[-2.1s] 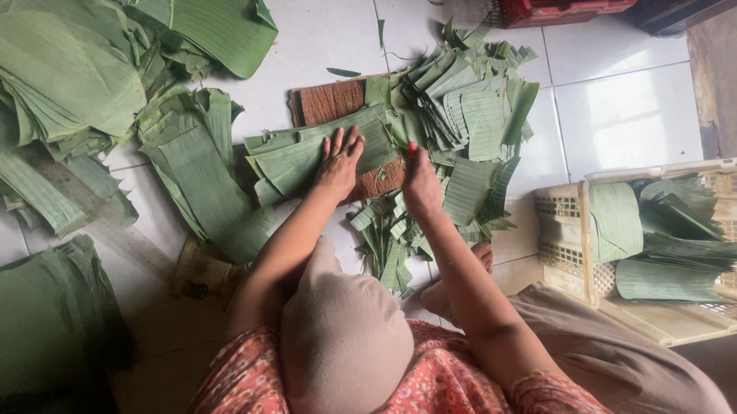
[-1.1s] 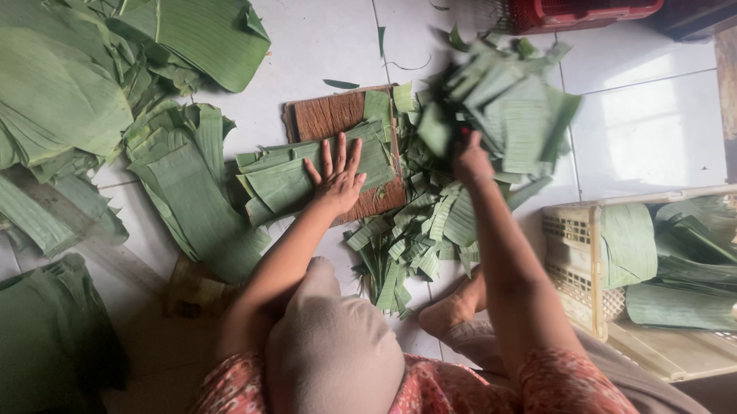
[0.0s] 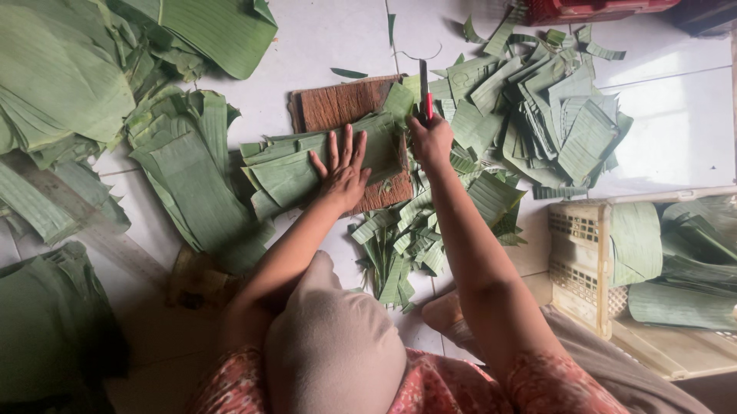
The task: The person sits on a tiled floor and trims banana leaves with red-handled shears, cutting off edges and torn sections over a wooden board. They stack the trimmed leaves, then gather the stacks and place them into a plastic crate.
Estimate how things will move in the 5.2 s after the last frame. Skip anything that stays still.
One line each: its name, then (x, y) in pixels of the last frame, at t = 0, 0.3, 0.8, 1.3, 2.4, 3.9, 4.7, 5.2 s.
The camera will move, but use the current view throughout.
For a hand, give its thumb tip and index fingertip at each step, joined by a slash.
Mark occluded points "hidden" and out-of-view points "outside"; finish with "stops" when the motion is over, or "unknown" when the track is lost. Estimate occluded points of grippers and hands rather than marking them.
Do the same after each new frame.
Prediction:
red-handled knife: (427, 103) (435, 94) (388, 154) (383, 150) (387, 146) (381, 133) (380, 129) (416, 188)
right hand: (408, 114)/(419, 118) (423, 108)/(427, 102) (386, 175)/(396, 168) (383, 169)/(392, 160) (382, 164)/(396, 158) (376, 150)/(389, 142) (375, 138)/(388, 131) (411, 203)/(422, 198)

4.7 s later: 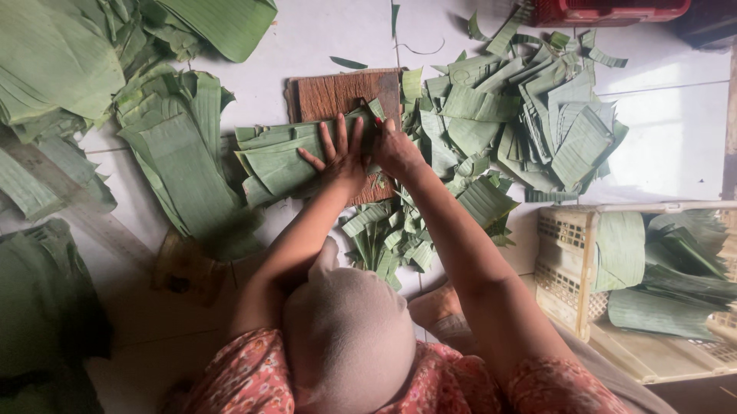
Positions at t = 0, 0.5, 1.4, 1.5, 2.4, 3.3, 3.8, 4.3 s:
red-handled knife: (378, 122) (410, 183) (403, 140) (426, 129) (401, 156) (401, 156) (405, 174) (409, 174)
left hand: (367, 158)/(358, 119) (369, 156)/(358, 117) (368, 158)/(356, 119) (369, 159)/(356, 119) (353, 148)/(367, 140) (346, 155)/(354, 148) (343, 152)/(362, 145) (338, 158)/(365, 144)
right hand: (372, 131)/(386, 124) (404, 198)/(415, 193) (398, 149)/(409, 144) (410, 137)/(420, 135) (395, 167)/(406, 167) (396, 167)/(407, 166) (404, 177)/(407, 169) (406, 178)/(402, 179)

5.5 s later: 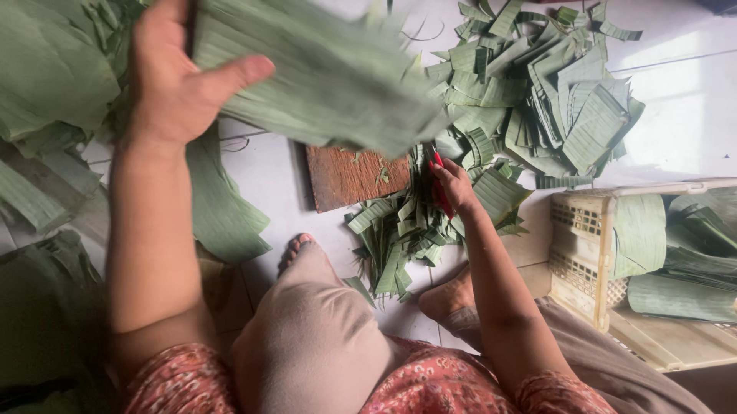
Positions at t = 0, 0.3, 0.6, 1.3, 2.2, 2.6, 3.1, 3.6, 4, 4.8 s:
red-handled knife: (439, 170) (443, 171) (418, 136) (380, 131) (400, 198) (388, 135) (381, 124) (406, 205) (381, 122) (402, 160)
stack of banana leaves: (317, 75) (356, 112) (347, 134) (336, 132) (334, 138) (333, 137) (327, 138) stops
left hand: (265, 76)/(240, 34) (308, 127)/(298, 123) (306, 140)/(295, 138) (374, 145)/(368, 106) (371, 142)/(362, 104) (372, 144)/(363, 105) (361, 145)/(362, 106) (373, 142)/(361, 104) (358, 147)/(361, 105) (367, 136)/(354, 100)
right hand: (435, 165)/(431, 170) (440, 160)/(436, 164) (411, 150)/(418, 145) (373, 142)/(386, 140) (398, 210)/(409, 206) (388, 140)/(401, 138) (374, 134)/(387, 127) (403, 214)/(414, 209) (377, 129)/(389, 124) (400, 169)/(410, 162)

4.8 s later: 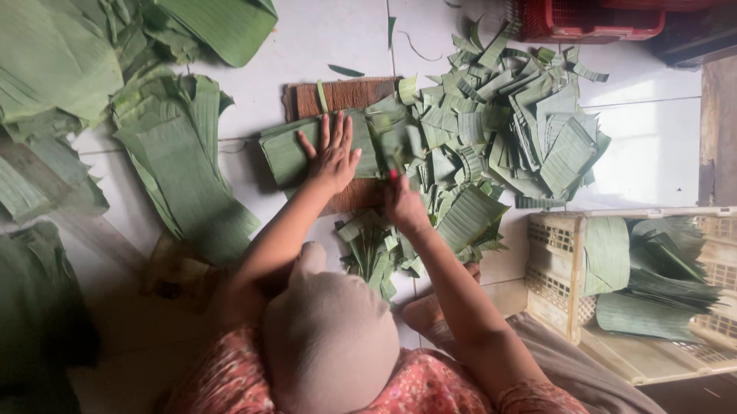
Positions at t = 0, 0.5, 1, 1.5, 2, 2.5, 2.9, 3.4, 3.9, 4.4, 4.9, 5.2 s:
red-handled knife: (393, 174) (411, 161) (426, 185) stops
stack of banana leaves: (319, 147) (320, 151) (310, 137) (317, 145) (324, 147) (342, 156) (370, 139) (397, 119) outside (658, 306) (632, 312) (632, 312)
left hand: (358, 149)/(348, 114) (279, 149)/(258, 157) (291, 154)/(278, 163) (300, 159)/(290, 162) (289, 148)/(288, 146) (317, 183)/(302, 164) (271, 148)/(311, 124) (337, 168)/(347, 149) (303, 149)/(318, 134) (240, 128)/(235, 118) (247, 141)/(241, 127) (261, 146)/(258, 133)
right hand: (389, 183)/(398, 178) (403, 171)/(414, 168) (357, 155)/(358, 135) (328, 139)/(310, 114) (321, 186)/(327, 144) (357, 183)/(344, 184) (370, 175)/(365, 150) (391, 155)/(405, 106) (717, 298)/(723, 282) (650, 295)/(646, 289) (643, 290)/(675, 267) (574, 300)/(582, 292)

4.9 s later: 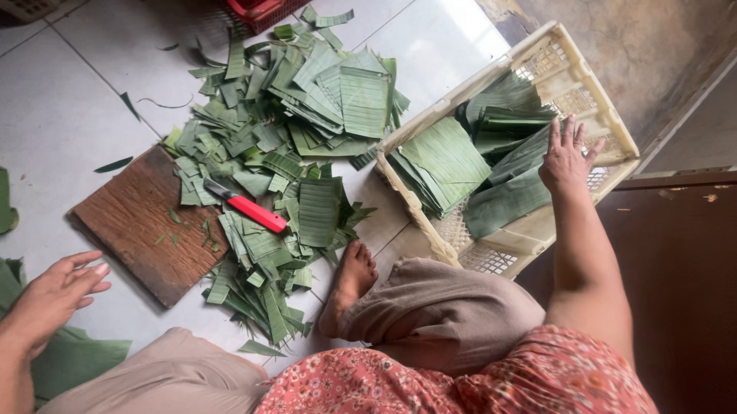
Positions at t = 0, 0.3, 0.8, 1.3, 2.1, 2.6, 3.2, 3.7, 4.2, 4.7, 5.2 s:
stack of long banana leaves: (63, 356) (63, 356) (63, 356) (84, 310) (130, 293) (94, 219) (188, 206) (189, 222) (179, 212) (134, 172) (185, 197)
left hand: (100, 270)/(97, 259) (113, 267)/(114, 254) (211, 217)/(207, 207) (67, 316)/(48, 343) (153, 301)/(168, 296) (146, 262)/(117, 247) (201, 235)/(194, 225) (208, 243)/(202, 241) (215, 245)/(207, 243) (181, 241)/(154, 221) (204, 237)/(208, 232)
right hand: (544, 153)/(552, 117) (489, 203)/(491, 190) (344, 141)/(329, 122) (222, 279)/(211, 273) (153, 300)/(170, 292) (181, 251)/(175, 210) (205, 222)/(228, 196) (252, 275)/(270, 250) (233, 246)/(256, 239) (205, 229)/(204, 194) (213, 225)/(230, 196)

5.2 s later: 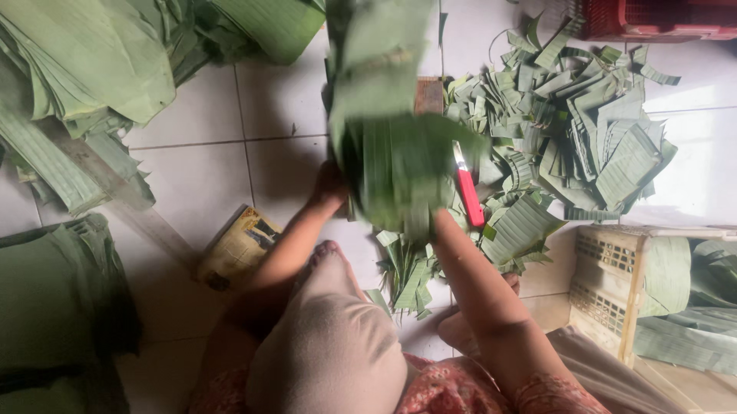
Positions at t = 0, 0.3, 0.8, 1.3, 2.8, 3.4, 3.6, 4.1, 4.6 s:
red-handled knife: (466, 186) (466, 186) (466, 186) (466, 186) (466, 186) (475, 171) (483, 165) (430, 132) (431, 170)
stack of long banana leaves: (386, 127) (371, 125) (367, 128) (366, 127) (334, 173) (341, 166) stops
left hand: (362, 166)/(359, 161) (370, 178)/(356, 192) (369, 175)/(360, 175) (374, 182)/(369, 178) (368, 169)/(352, 121) (373, 166)/(381, 150) (391, 187)/(381, 148) (393, 189)/(373, 140) (381, 173)/(372, 157)
right hand: (383, 164)/(401, 145) (375, 163)/(404, 153) (398, 217)/(398, 222) (416, 180)/(425, 184) (386, 139)/(371, 111) (453, 183)/(467, 171) (471, 164)/(480, 159) (405, 150)/(423, 130) (410, 171)/(407, 160)

